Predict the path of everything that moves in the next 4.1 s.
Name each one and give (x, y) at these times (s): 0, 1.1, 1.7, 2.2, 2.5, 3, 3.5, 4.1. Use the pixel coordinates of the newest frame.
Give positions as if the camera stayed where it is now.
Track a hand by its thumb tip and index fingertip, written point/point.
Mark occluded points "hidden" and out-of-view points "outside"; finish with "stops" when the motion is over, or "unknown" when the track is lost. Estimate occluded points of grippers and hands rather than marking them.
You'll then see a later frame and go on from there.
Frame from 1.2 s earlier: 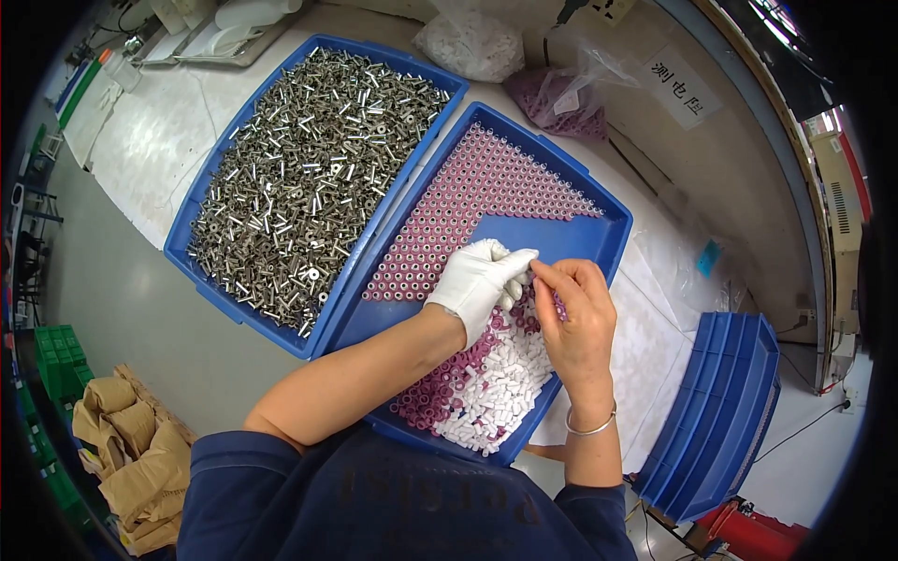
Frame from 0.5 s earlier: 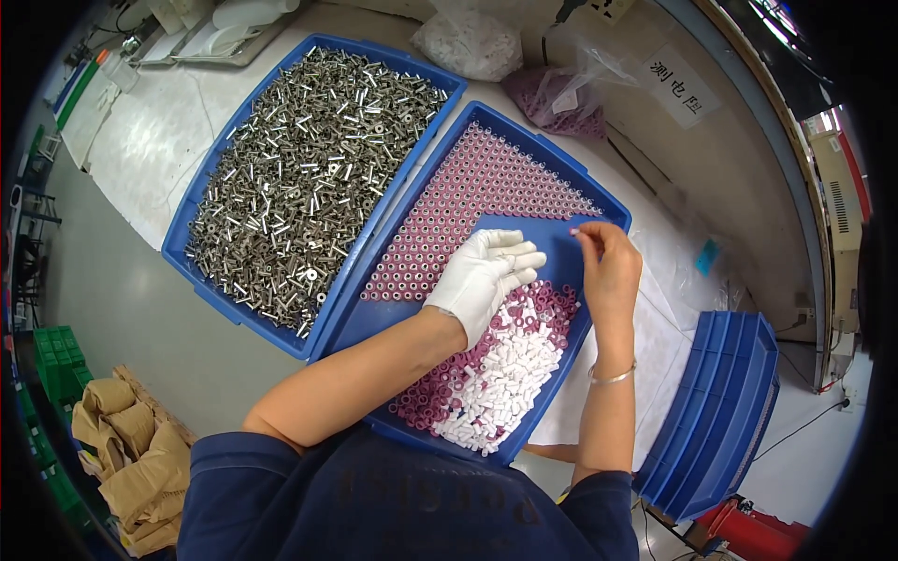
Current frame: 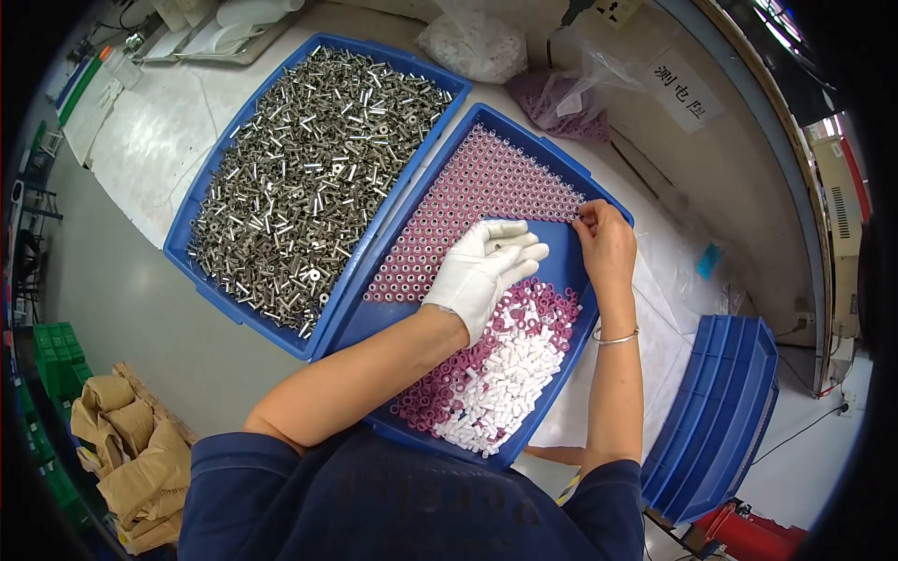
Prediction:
pink ring and white sleeve assembly: hidden hidden (522, 310) (542, 280) (538, 278) (531, 278) (585, 226) (589, 221)
flanged metal pin: (498, 248) hidden hidden (528, 276) (527, 279) (527, 279) hidden hidden
left hand: (518, 239)/(519, 227) (509, 233)/(524, 236) (513, 235)/(521, 242) (526, 251)/(516, 266) (532, 255)/(519, 272) (530, 255)/(526, 270) (404, 170)/(414, 165) (313, 214)/(295, 172)
right hand: (580, 224)/(582, 219) (553, 336)/(553, 330) (534, 321)/(533, 316) (538, 291)/(549, 283) (535, 287)/(547, 280) (532, 290)/(541, 283) (596, 229)/(597, 228) (593, 230)/(597, 225)

